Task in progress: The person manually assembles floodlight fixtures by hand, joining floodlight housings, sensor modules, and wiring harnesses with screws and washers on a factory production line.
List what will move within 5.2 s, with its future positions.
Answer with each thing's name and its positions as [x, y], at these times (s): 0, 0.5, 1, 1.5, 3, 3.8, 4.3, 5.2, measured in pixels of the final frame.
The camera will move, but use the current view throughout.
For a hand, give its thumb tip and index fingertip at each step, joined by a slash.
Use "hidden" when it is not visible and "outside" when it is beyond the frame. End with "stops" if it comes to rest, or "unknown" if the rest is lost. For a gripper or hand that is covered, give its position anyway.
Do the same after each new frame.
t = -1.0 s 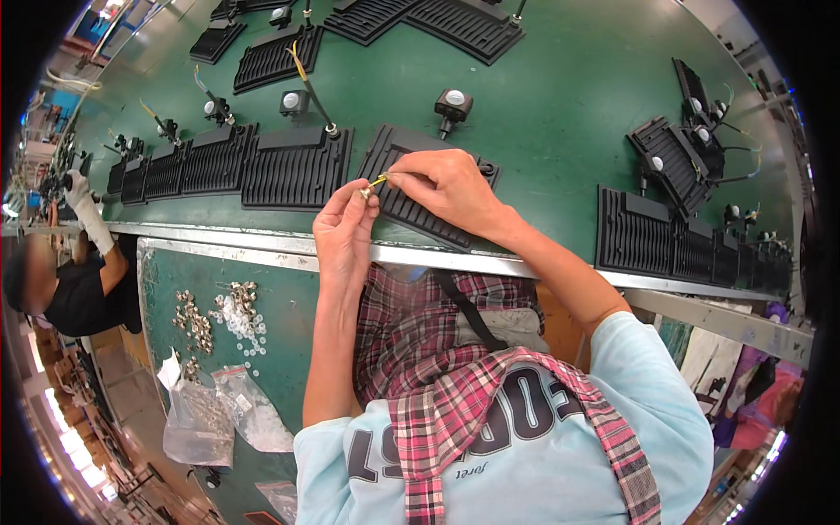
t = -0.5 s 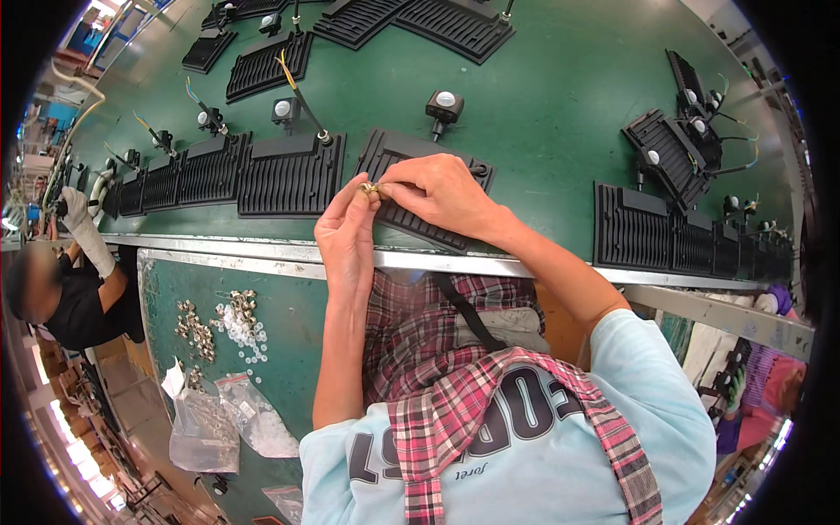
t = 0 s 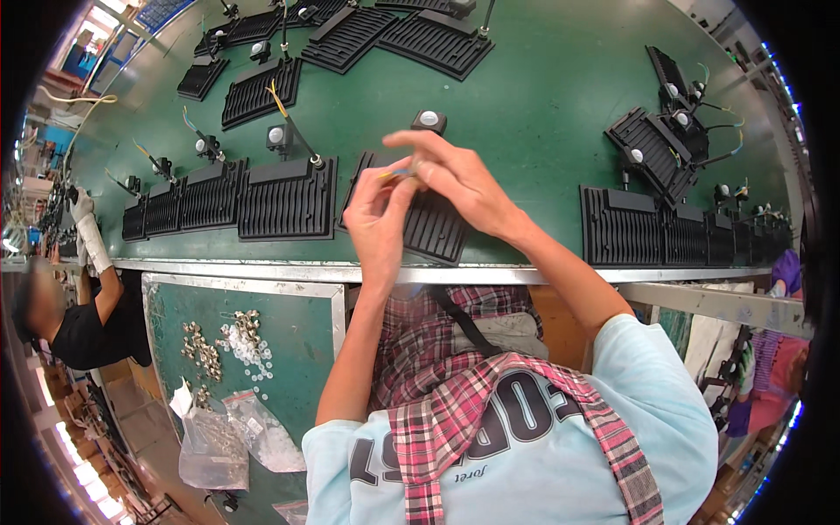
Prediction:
black floodlight with sensor and cable: [407, 207] [399, 202] [345, 193] [294, 194] stops
black floodlight with sensor and cable: [650, 154] [650, 154] [669, 158] [599, 110] [385, 222] [379, 235] [381, 234] [415, 220]
metal cable gland nut: [415, 164] [370, 160] [325, 158] stops
left hand: [408, 181]/[407, 165] [483, 228]/[470, 178] [396, 195]/[381, 158] [331, 197]/[317, 162] [484, 250]/[475, 212] [334, 235]/[334, 223] [263, 346]/[257, 345] [360, 194]/[368, 181]
right hand: [415, 169]/[397, 164] [479, 175]/[478, 171] [619, 148]/[627, 137] [558, 106]/[574, 99] [493, 107]/[474, 114] [411, 172]/[409, 183] [398, 166]/[402, 181] [399, 198]/[408, 213]

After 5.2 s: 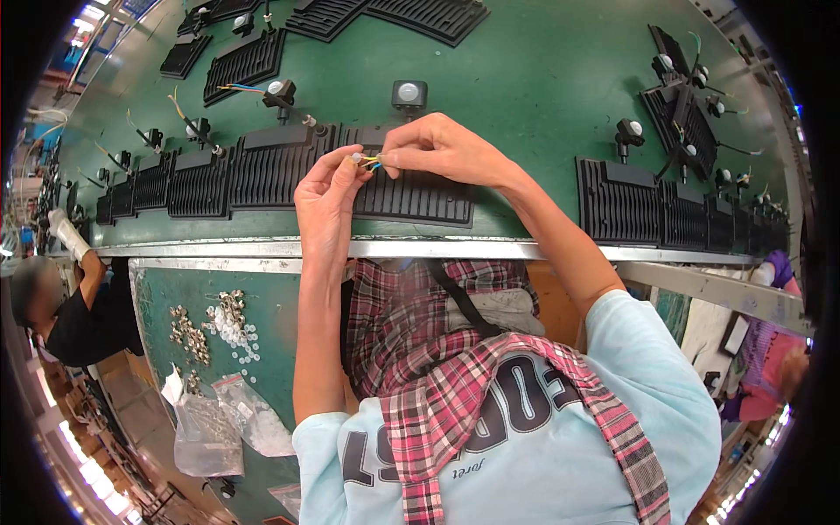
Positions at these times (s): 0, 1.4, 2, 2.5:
left hand: [347, 159]/[356, 146] [364, 159]/[374, 148] [220, 283]/[218, 283] [210, 285]/[208, 286]
right hand: [388, 162]/[398, 178] [384, 160]/[385, 156] [404, 114]/[400, 127] [433, 78]/[422, 99]

